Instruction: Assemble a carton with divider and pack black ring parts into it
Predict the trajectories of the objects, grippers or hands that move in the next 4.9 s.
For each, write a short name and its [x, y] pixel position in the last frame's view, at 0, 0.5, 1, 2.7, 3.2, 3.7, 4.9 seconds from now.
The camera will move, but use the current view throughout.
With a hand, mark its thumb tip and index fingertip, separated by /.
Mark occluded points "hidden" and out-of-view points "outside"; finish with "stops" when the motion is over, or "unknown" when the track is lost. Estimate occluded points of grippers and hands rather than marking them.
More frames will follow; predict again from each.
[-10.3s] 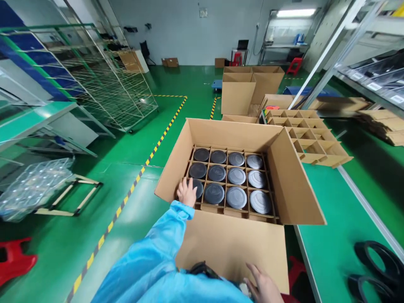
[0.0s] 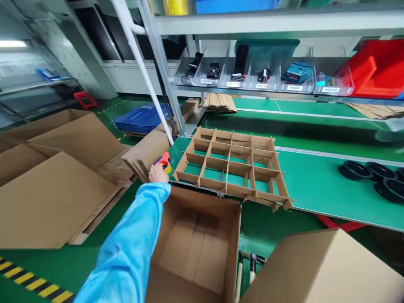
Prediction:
cardboard carton with divider: [328, 274] [328, 274] [328, 274] [328, 274] outside outside outside
red and blue tape dispenser: [164, 163] [227, 224] outside hidden [394, 175] outside hidden

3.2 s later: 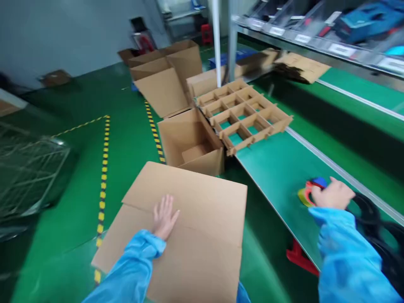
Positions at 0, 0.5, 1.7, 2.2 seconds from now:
cardboard carton with divider: [180, 227] [175, 222] [147, 221] [149, 235]
red and blue tape dispenser: [312, 193] [199, 205] hidden hidden
left hand: [176, 210]/[172, 197] [136, 226]/[125, 213] [138, 217]/[139, 207] [138, 220]/[145, 210]
right hand: [310, 181]/[325, 176] [180, 181]/[184, 174] [118, 185]/[123, 178] [96, 199]/[98, 190]

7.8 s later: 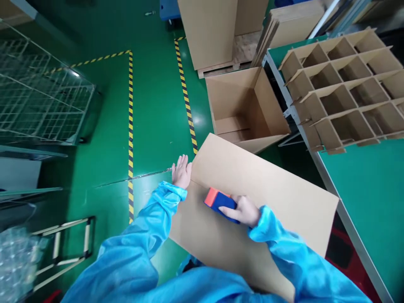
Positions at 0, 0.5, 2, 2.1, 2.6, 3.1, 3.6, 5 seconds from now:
red and blue tape dispenser: [222, 205] [318, 254] hidden [381, 301] outside outside [360, 282] outside
left hand: [189, 163]/[187, 156] [253, 196]/[241, 181] [335, 285]/[323, 271] [342, 290]/[333, 278] outside [375, 184]/[365, 183] [336, 189]/[337, 181] outside
right hand: [223, 210]/[232, 212] [330, 268]/[328, 263] unknown

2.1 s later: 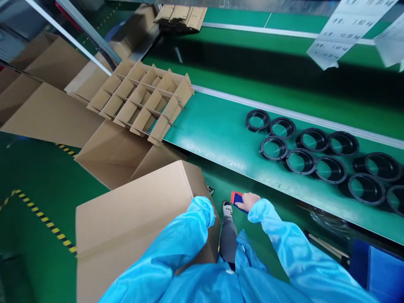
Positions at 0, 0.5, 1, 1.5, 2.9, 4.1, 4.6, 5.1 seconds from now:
red and blue tape dispenser: [238, 199] [207, 214] [185, 223] [186, 219] outside hidden outside outside
left hand: [223, 216]/[218, 214] [196, 197]/[199, 201] [172, 149]/[170, 152] [179, 161]/[179, 155] outside [81, 207]/[78, 210] [69, 224]/[75, 217] [64, 230]/[67, 224]
right hand: [237, 204]/[244, 205] [203, 220]/[212, 222] [178, 229]/[188, 235] [181, 220]/[188, 227] outside unknown

